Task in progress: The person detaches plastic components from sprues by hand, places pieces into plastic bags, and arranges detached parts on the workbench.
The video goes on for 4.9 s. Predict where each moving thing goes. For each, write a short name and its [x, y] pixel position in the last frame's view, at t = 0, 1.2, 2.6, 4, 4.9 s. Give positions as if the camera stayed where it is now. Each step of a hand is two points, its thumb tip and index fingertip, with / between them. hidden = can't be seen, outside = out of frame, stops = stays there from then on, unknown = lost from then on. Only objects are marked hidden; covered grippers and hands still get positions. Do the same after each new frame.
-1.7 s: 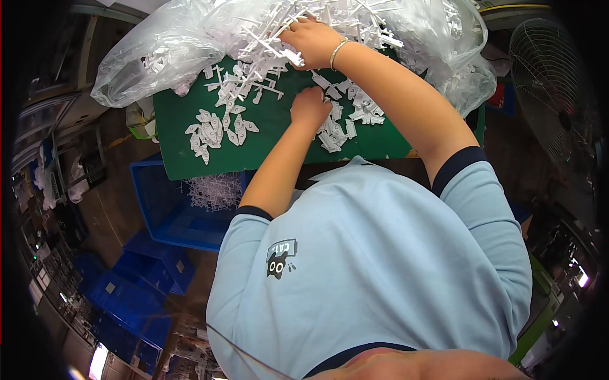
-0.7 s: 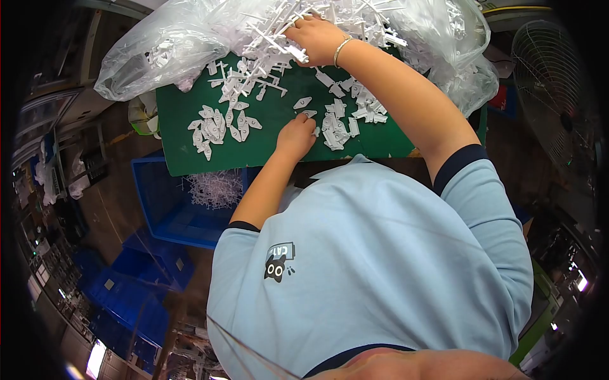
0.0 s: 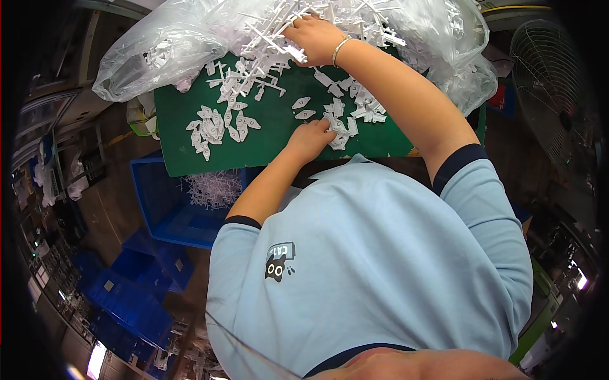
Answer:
handful of white rectangular plastic pieces: [325, 128] [269, 131] [302, 114] [285, 127] [315, 80]
left hand: [326, 141]/[332, 135] [273, 124]/[267, 121] [316, 118]/[312, 111] [289, 128]/[281, 123] [322, 88]/[322, 81]

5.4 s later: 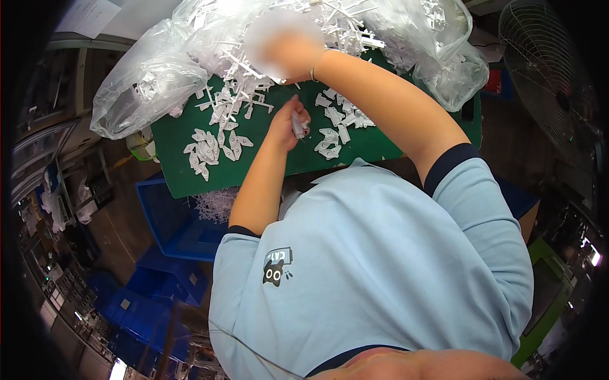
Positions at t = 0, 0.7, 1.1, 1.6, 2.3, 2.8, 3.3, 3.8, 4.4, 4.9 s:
handful of white rectangular plastic pieces: [299, 124] [325, 107] [310, 125] [319, 121] [312, 112] [312, 137] [341, 125] [300, 142] [203, 10] hidden
left hand: [302, 102]/[302, 113] [330, 116]/[333, 110] [317, 117]/[322, 112] [330, 124]/[322, 117] [309, 118]/[310, 108] [316, 124]/[325, 115] [341, 131]/[343, 130] [301, 125]/[311, 132] outside/[199, 2] [223, 110]/[236, 108]

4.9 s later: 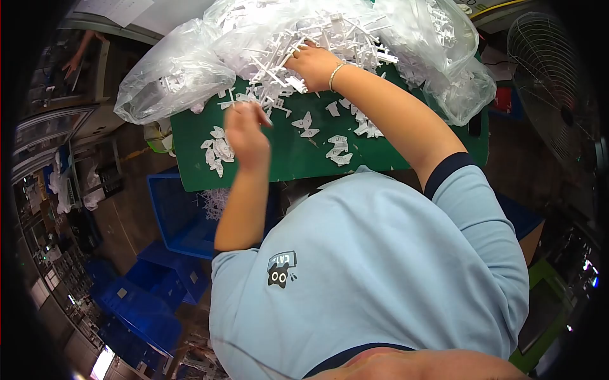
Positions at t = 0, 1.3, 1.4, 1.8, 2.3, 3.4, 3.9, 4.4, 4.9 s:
handful of small white plastic clips: [338, 145] [332, 130] [333, 130] [332, 134] [325, 129] [274, 155] [154, 109] hidden hidden
left hand: [248, 106]/[260, 105] [333, 134]/[331, 126] [332, 134]/[331, 128] [330, 136]/[331, 130] [330, 134]/[325, 125] [270, 143]/[277, 140] [142, 111]/[156, 101] [212, 146]/[219, 139] [334, 155]/[324, 126]

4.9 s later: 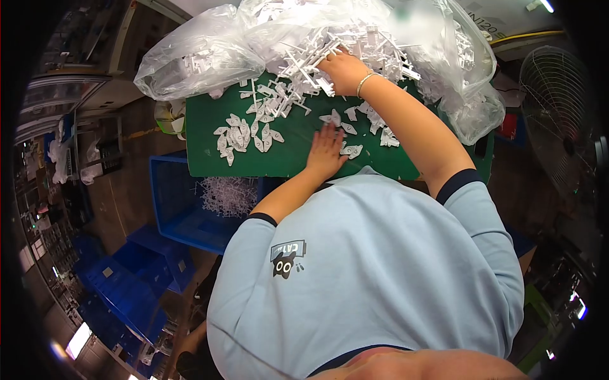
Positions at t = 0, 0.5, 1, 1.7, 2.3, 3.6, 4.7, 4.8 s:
group of white diamond-shaped plastic pieces: [350, 151] [348, 133] [283, 137] [260, 136] stops
pair of white diamond-shaped plastic pieces: hidden hidden [341, 130] [315, 132] [278, 130] stops
small heap of white plastic parts: [381, 126] [381, 126] [381, 126] [381, 126] [381, 126] [381, 126] [394, 140] [386, 141]
left hand: [347, 158]/[341, 129] [367, 151]/[362, 118] [306, 144]/[300, 125] [329, 158]/[327, 131] [301, 147]/[296, 123] [363, 107]/[353, 85] [405, 149]/[404, 122] [392, 157]/[394, 130]

